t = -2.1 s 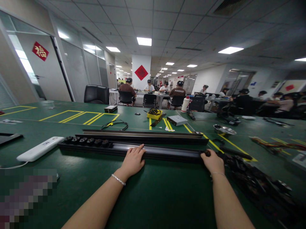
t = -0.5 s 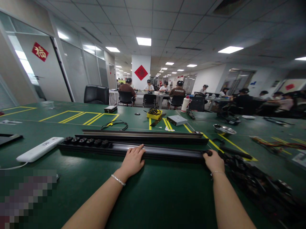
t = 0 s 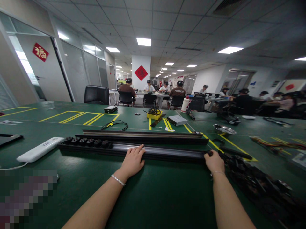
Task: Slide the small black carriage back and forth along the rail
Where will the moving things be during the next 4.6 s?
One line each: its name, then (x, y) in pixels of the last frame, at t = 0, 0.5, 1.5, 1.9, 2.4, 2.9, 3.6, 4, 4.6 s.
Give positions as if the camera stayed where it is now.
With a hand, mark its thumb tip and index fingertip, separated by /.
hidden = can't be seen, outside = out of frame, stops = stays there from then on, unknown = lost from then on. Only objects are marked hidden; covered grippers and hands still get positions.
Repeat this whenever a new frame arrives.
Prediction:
small black carriage: (210, 154) (211, 154) (213, 154) (215, 155) (215, 155) (216, 155) (216, 156) stops
right hand: (206, 154)/(209, 152) (207, 154)/(210, 152) (210, 154)/(213, 151) (212, 154)/(215, 152) (212, 155)/(216, 151) (213, 154)/(217, 152) stops

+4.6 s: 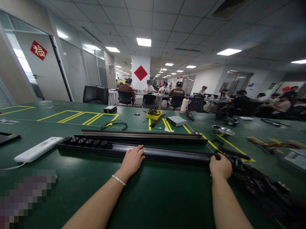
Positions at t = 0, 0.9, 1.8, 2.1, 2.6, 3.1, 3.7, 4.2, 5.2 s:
small black carriage: (217, 157) (226, 160) hidden hidden hidden hidden hidden hidden hidden
right hand: (214, 156)/(217, 154) (221, 159)/(226, 158) (206, 154)/(214, 149) (189, 151)/(189, 146) (189, 151)/(187, 147) (163, 157)/(162, 148) (164, 161)/(161, 150) stops

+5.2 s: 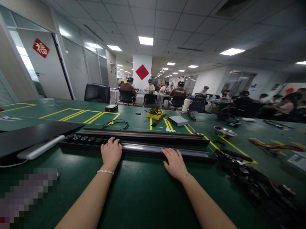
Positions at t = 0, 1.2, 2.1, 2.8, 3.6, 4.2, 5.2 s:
small black carriage: (114, 143) (117, 143) (119, 143) (120, 143) stops

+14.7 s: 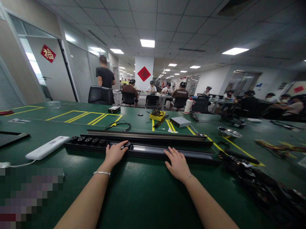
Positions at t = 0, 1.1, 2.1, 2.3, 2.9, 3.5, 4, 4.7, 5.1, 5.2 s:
small black carriage: (129, 146) (130, 146) (131, 146) (131, 146) (132, 146) (133, 147) stops
left hand: (127, 147)/(127, 142) (128, 148)/(129, 142) (129, 148)/(130, 142) (130, 148)/(131, 142) (130, 149)/(131, 142) (133, 150)/(134, 142) (133, 150)/(134, 142) (134, 152)/(135, 142) stops

